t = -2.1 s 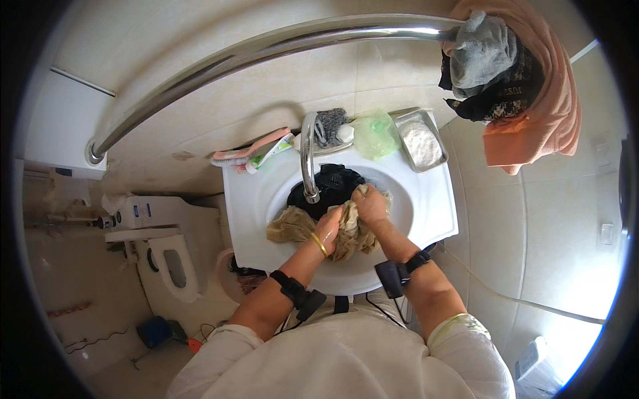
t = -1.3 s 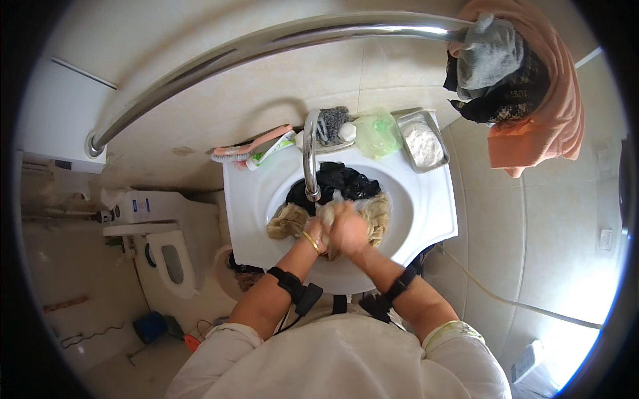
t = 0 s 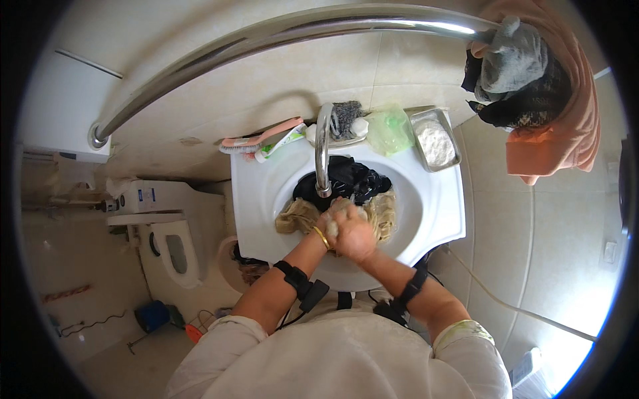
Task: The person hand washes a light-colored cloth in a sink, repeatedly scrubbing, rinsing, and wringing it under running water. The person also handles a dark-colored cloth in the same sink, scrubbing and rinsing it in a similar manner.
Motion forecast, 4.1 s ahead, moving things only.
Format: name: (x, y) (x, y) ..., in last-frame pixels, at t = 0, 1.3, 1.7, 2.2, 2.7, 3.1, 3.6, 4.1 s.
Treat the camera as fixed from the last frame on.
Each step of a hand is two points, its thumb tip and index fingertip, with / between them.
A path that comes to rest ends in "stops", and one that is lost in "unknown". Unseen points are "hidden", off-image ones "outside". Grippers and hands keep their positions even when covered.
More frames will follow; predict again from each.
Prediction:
beige cloth: (337, 219) (319, 238) (365, 215) (352, 231) (352, 210) (359, 216) (350, 222) (346, 229)
left hand: (353, 218)/(348, 203) (293, 227)/(291, 214) (336, 209)/(330, 188) (353, 206)/(351, 196) (330, 189)/(347, 194) (339, 190)/(355, 196) (354, 208)/(339, 189) (339, 197)/(350, 199)
right hand: (330, 229)/(336, 217) (341, 284)/(320, 240) (399, 205)/(408, 185) (369, 202)/(377, 189) (333, 228)/(335, 216) (337, 215)/(350, 203) (366, 197)/(381, 192) (343, 206)/(349, 200)

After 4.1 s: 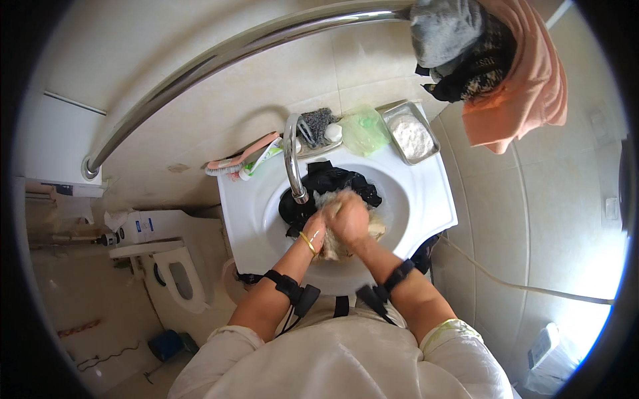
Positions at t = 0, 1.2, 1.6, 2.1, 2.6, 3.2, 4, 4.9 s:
beige cloth: (336, 234) (338, 223) (358, 224) (337, 230) (353, 225) (338, 228) (348, 228) (339, 236)
left hand: (326, 204)/(338, 205) (332, 218)/(327, 195) (331, 232)/(346, 212) (319, 211)/(335, 210) (338, 215)/(348, 211) (321, 196)/(341, 197) (344, 207)/(344, 207) (333, 200)/(343, 202)
right hand: (330, 212)/(335, 206) (340, 218)/(344, 207) (366, 205)/(363, 205) (336, 273)/(327, 260) (385, 188)/(378, 183) (348, 209)/(354, 203) (353, 191)/(363, 194) (338, 197)/(343, 198)

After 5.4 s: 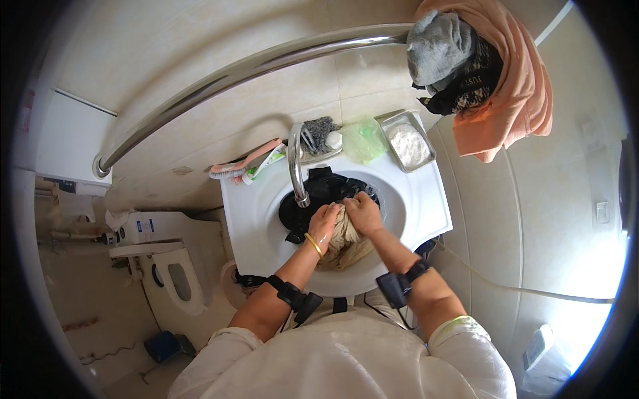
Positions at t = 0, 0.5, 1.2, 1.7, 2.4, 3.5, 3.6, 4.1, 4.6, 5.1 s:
beige cloth: (343, 235) (362, 222) (345, 222) (341, 226) (331, 219) (335, 219) (345, 231) (347, 231) (339, 230) (345, 226)
left hand: (332, 204)/(340, 210) (347, 245)/(336, 212) (337, 234)/(339, 211) (320, 218)/(325, 210) (319, 213)/(333, 210) (342, 224)/(342, 214) (336, 215)/(347, 215) (339, 219)/(348, 218) (322, 209)/(335, 208) (333, 214)/(337, 215)
right hand: (341, 206)/(351, 199) (373, 209)/(364, 198) (360, 221)/(364, 206) (359, 206)/(358, 202) (327, 228)/(331, 214) (329, 222)/(336, 208) (340, 199)/(349, 195) (351, 198)/(360, 193) (344, 210)/(352, 197) (348, 195)/(355, 188)

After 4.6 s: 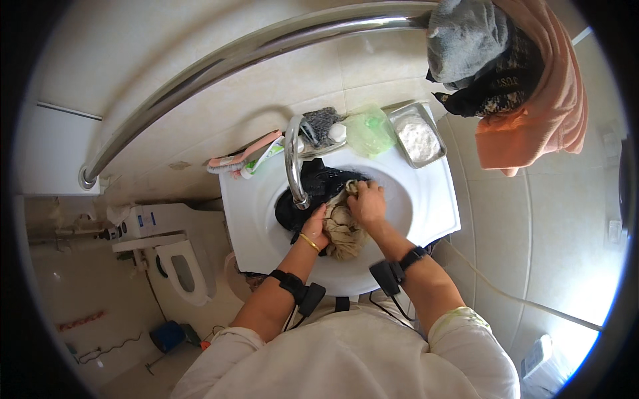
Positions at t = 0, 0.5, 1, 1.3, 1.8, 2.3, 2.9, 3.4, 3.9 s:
beige cloth: (342, 225) (349, 223) (333, 239) (331, 240) (326, 232) (348, 213) (328, 225) (330, 223) (340, 225)
left hand: (325, 203)/(339, 202) (336, 211)/(340, 212) (336, 258)/(330, 224) (338, 255)/(325, 220) (249, 236)/(259, 221) (347, 232)/(339, 211) (313, 208)/(322, 205) (313, 202)/(325, 199) (324, 202)/(334, 199)
right hand: (348, 205)/(357, 191) (352, 190)/(360, 182) (348, 251)/(335, 210) (346, 264)/(322, 242) (394, 221)/(377, 184) (358, 222)/(368, 199) (347, 219)/(347, 198) (334, 215)/(336, 212) (356, 204)/(368, 201)

